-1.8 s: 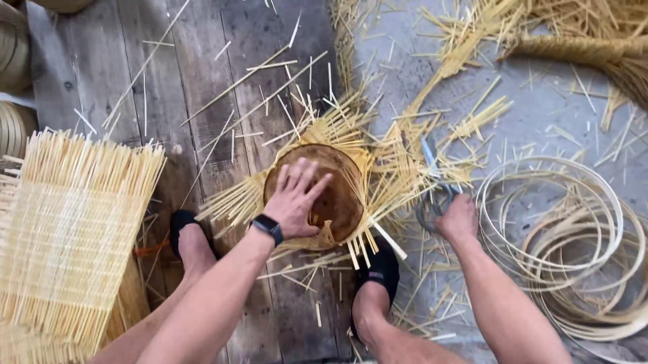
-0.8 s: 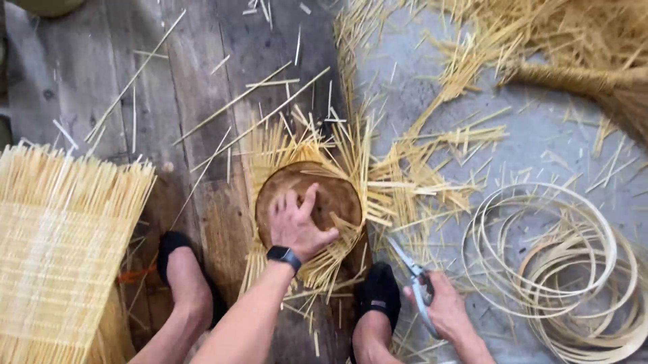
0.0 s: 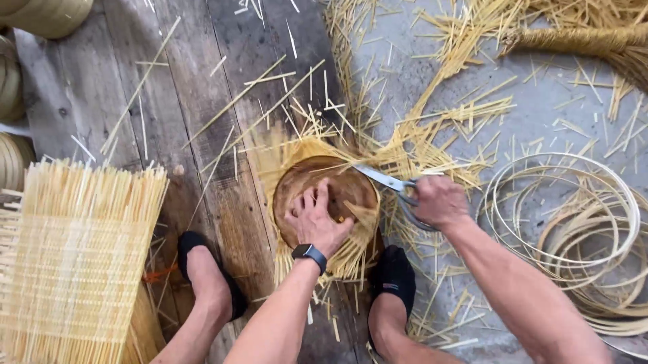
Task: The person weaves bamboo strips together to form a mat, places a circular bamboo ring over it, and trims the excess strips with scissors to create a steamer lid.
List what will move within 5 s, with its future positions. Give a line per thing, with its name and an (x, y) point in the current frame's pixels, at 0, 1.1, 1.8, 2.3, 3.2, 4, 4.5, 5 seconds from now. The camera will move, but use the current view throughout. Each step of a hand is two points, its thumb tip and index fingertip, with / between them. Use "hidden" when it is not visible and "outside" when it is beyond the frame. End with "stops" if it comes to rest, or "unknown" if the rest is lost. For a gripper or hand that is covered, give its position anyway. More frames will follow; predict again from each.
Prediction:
large metal scissors: (399, 189) (380, 180) (396, 188) (391, 186) (384, 190) (395, 195) (401, 191) (397, 187)
round wooden mold: (325, 202) (333, 210) (332, 220) (326, 222) (327, 223) (325, 221) stops
round woven bamboo lid: (325, 202) (333, 210) (332, 220) (326, 222) (327, 223) (325, 221) stops
left hand: (349, 224)/(322, 183) (361, 221)/(304, 187) (344, 248)/(336, 184) (341, 223)/(302, 185) (340, 235)/(315, 185) (360, 225)/(303, 187) (345, 218)/(285, 194) (346, 222)/(290, 190)
right hand: (417, 191)/(423, 188) (400, 180)/(406, 168) (408, 193)/(427, 183) (413, 193)/(410, 173) (395, 201)/(423, 199) (406, 205)/(416, 179) (417, 195)/(427, 189) (408, 187)/(416, 174)

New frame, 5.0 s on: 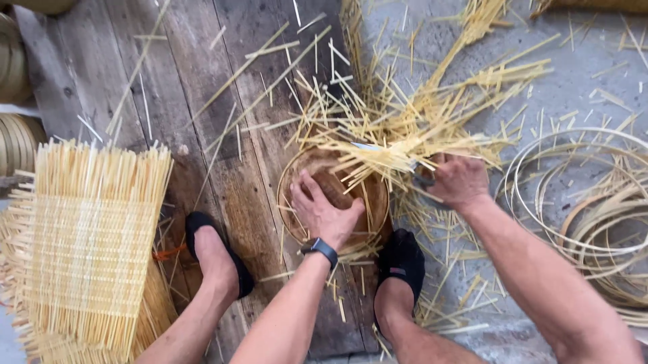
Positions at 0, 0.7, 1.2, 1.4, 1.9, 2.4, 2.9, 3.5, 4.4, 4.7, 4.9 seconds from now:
large metal scissors: (413, 167) (403, 171) (494, 181) (472, 233) (460, 154) (417, 187) (439, 195) stops
round woven bamboo lid: (333, 200) (333, 214) (325, 217) (332, 216) (341, 206) (338, 199) (345, 208) (334, 212) (309, 226) (310, 218) (300, 231)
left hand: (358, 204)/(299, 172) (350, 230)/(333, 168) (355, 220)/(313, 178) (357, 208)/(299, 184) (337, 163)/(321, 139) (330, 161)/(318, 139) (357, 160)/(345, 156) (285, 186)/(281, 191) (317, 238)/(320, 237) (344, 242)/(345, 237) (331, 249)/(329, 245)
right hand: (425, 168)/(434, 153) (419, 159)/(423, 168) (474, 188)/(501, 191) (482, 236)/(498, 227) (450, 170)/(476, 168) (423, 198)/(437, 199) (383, 200)/(391, 193) (387, 207)/(394, 202) (378, 222)/(376, 225) (374, 221)/(372, 225) (373, 221)/(379, 222)

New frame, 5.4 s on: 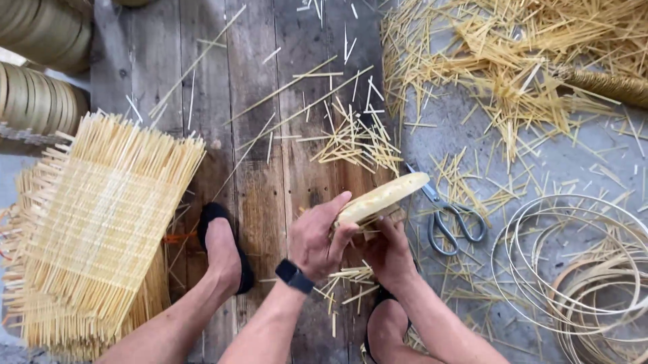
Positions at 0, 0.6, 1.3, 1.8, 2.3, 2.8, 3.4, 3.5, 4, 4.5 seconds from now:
round wooden mold: (377, 214) (406, 242) (407, 262) (337, 230) (336, 227) hidden hidden hidden hidden hidden
round woven bamboo lid: (381, 198) (307, 199) outside outside outside hidden hidden hidden hidden hidden
woven bamboo mat: (109, 220) (109, 220) (109, 220) (109, 220) (100, 235) (332, 212) (340, 205) (340, 205) (341, 207) (344, 196)
left hand: (349, 226)/(342, 196) (271, 209)/(266, 201) (359, 217)/(362, 237) (225, 222)/(205, 201) (134, 225)/(125, 212) (331, 283)/(344, 261) (312, 235)/(287, 209) (313, 235)/(287, 208) (316, 236)/(291, 210) (328, 254)/(346, 218)
right hand: (379, 217)/(373, 203) (438, 235)/(412, 231) (441, 259)/(415, 251) (386, 245)/(381, 237) (440, 234)/(434, 228) (410, 226)/(406, 221) (390, 227)/(414, 204) (374, 233)/(391, 209) (375, 235)/(393, 211) (372, 228)/(390, 201)

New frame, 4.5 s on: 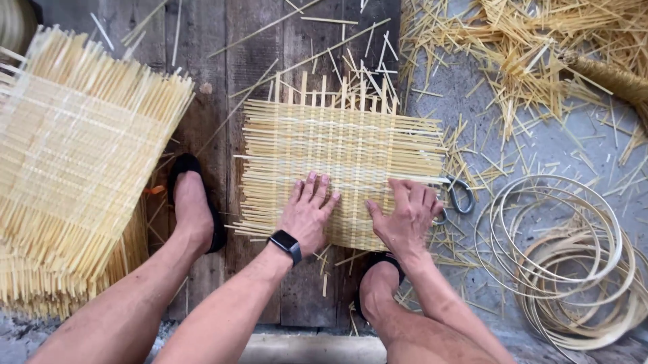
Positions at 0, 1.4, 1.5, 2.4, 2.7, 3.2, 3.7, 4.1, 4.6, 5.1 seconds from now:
woven bamboo mat: (339, 172) (343, 188) (337, 185) (337, 185) (337, 185) (337, 185) (337, 185) (337, 185) (331, 174) (337, 166)
thin bamboo ring: hidden (622, 171) (582, 133) (340, 179) (340, 177) (335, 183) (340, 185) (343, 187) (337, 188) (339, 182)
left hand: (316, 230)/(338, 194) (364, 226)/(352, 180) (362, 182)/(363, 155) (261, 159)/(273, 162) (278, 164)/(276, 160) (285, 180)/(278, 175) (287, 180)/(279, 176) (289, 177)/(284, 171) (300, 161)/(292, 161) (335, 127)/(335, 123)
right hand: (366, 206)/(388, 181) (541, 251)/(550, 248) (490, 249)/(496, 241) (422, 149)/(404, 164) (401, 170)/(405, 165) (390, 180)/(397, 174) (395, 186)/(404, 178) (397, 184)/(401, 177) (350, 200)/(370, 172) (304, 234)/(302, 199)

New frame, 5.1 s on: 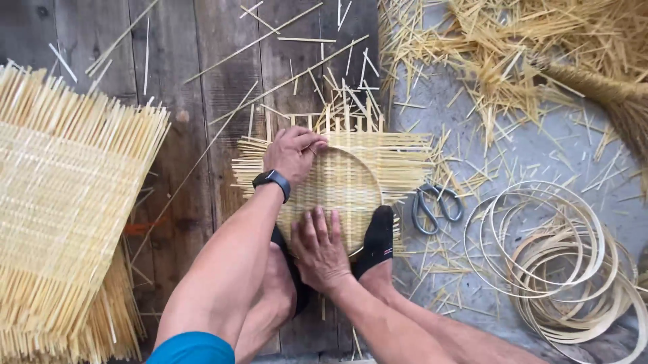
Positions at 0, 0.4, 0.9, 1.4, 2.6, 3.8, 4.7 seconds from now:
large metal scissors: (433, 202) (433, 202) (433, 202) (433, 202) (422, 209) (405, 228) (392, 187)
round wooden mold: hidden hidden hidden hidden (331, 204) (325, 186) (328, 195)
woven bamboo mat: (332, 192) (324, 193) (323, 208) (317, 205) (351, 210) (343, 191) (347, 201)
thin bamboo ring: (330, 200) (320, 203) (319, 213) (314, 207) (331, 204) (325, 186) (328, 195)
left hand: (324, 142)/(323, 138) (321, 148)/(321, 146) (320, 136)/(306, 155) (277, 152)/(272, 169) (344, 243)/(339, 179) (367, 199)/(329, 160) (364, 213)/(339, 178)
right hand: (296, 256)/(293, 220) (326, 192)/(325, 172) (352, 153)/(353, 155) (353, 156)/(350, 169) (417, 233)/(429, 224) (392, 239)/(414, 226) (396, 191)/(420, 184)

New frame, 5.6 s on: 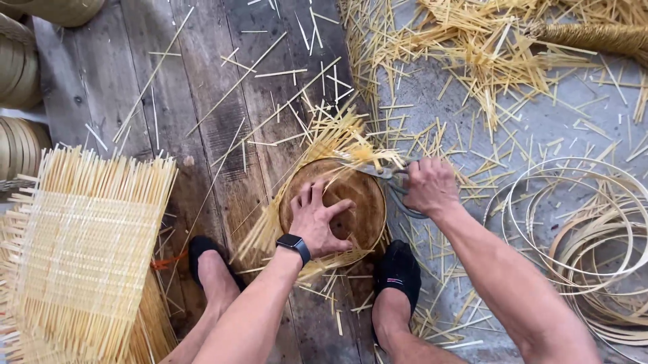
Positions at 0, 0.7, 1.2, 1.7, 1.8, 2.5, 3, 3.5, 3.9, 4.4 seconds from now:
round wooden mold: (333, 210) (331, 213) (331, 217) (330, 218) (327, 218) (327, 220) (323, 217) (322, 215) (324, 220) (328, 226)
woven bamboo mat: (333, 210) (331, 213) (331, 217) (330, 218) (327, 218) (327, 220) (323, 217) (322, 215) (324, 220) (328, 226)
thin bamboo ring: (333, 210) (331, 213) (331, 217) (330, 218) (327, 218) (327, 220) (323, 217) (322, 215) (324, 220) (328, 226)
left hand: (347, 249)/(350, 204) (347, 232)/(321, 176) (333, 243)/(340, 183) (326, 243)/(334, 188) (321, 244)/(336, 191) (350, 242)/(342, 204) (337, 253)/(344, 216) (338, 234)/(320, 180) (334, 248)/(339, 193) (321, 257)/(352, 215)
right hand: (414, 184)/(425, 178) (415, 187)/(431, 180) (399, 187)/(418, 177) (405, 185)/(417, 177) (417, 184)/(425, 182) (395, 185)/(414, 173) (406, 184)/(418, 179) (411, 191)/(423, 186) (412, 189)/(423, 188) (397, 196)/(413, 184)

